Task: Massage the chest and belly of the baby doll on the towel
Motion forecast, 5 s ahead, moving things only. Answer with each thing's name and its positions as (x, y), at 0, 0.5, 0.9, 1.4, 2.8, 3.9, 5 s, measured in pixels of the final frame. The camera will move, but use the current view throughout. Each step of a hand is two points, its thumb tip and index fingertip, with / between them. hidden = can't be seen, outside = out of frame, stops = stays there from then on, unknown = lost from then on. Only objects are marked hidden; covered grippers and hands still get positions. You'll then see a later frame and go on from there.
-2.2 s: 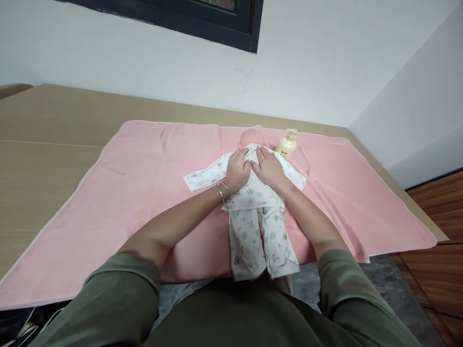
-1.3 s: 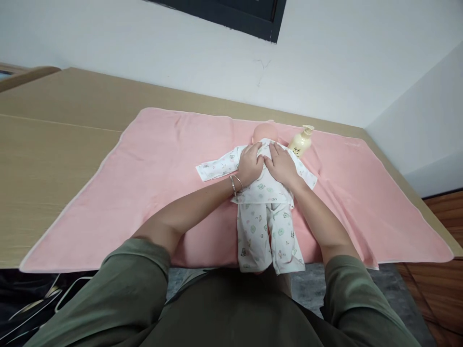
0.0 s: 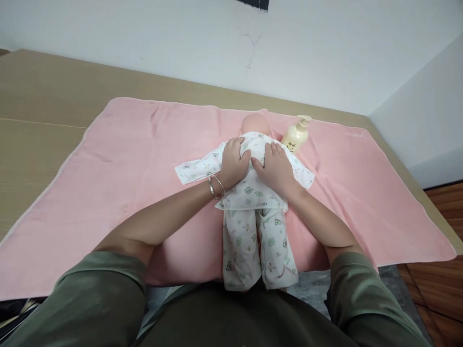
left hand: (247, 151)/(248, 141) (250, 155)/(253, 146) (253, 156)/(254, 149) (252, 153)/(250, 142) stops
right hand: (253, 160)/(267, 146) (258, 157)/(263, 144) (259, 153)/(263, 143) (258, 156)/(261, 150) (256, 159)/(263, 153) (254, 152)/(262, 144) (256, 154)/(262, 144)

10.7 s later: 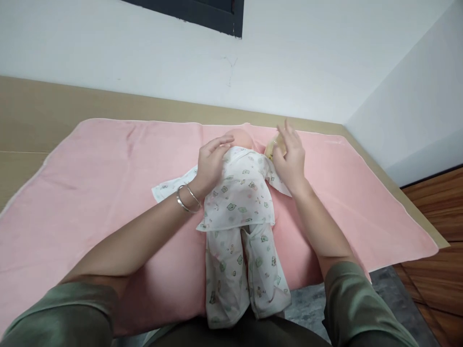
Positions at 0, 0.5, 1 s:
left hand: (228, 147)/(237, 142) (263, 114)/(275, 123) (233, 138)/(260, 148)

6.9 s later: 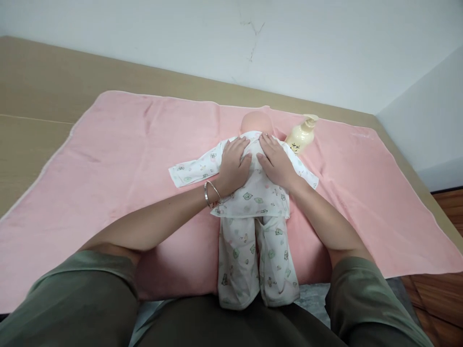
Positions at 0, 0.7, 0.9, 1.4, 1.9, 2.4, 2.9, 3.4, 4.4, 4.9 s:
right hand: (256, 156)/(254, 140) (259, 156)/(262, 140) (258, 162)/(257, 144) (258, 163)/(260, 146) (258, 159)/(256, 143) (257, 159)/(256, 143) (257, 159)/(255, 143) (257, 160)/(256, 143) (263, 154)/(264, 143) (263, 155)/(266, 158)

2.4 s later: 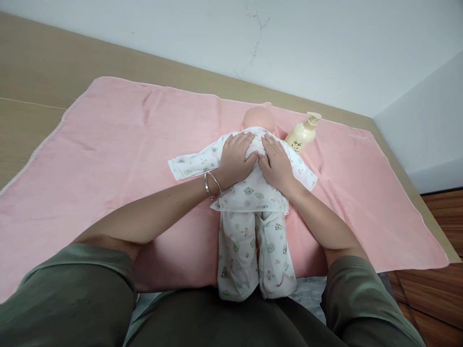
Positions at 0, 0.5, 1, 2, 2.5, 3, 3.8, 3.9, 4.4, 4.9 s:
right hand: (259, 155)/(258, 139) (259, 154)/(257, 138) (259, 155)/(258, 139) (265, 150)/(266, 139) (265, 151)/(267, 154) (264, 155)/(268, 156) (262, 153)/(266, 146) (261, 154)/(266, 147) (261, 151)/(267, 139) (262, 151)/(267, 139)

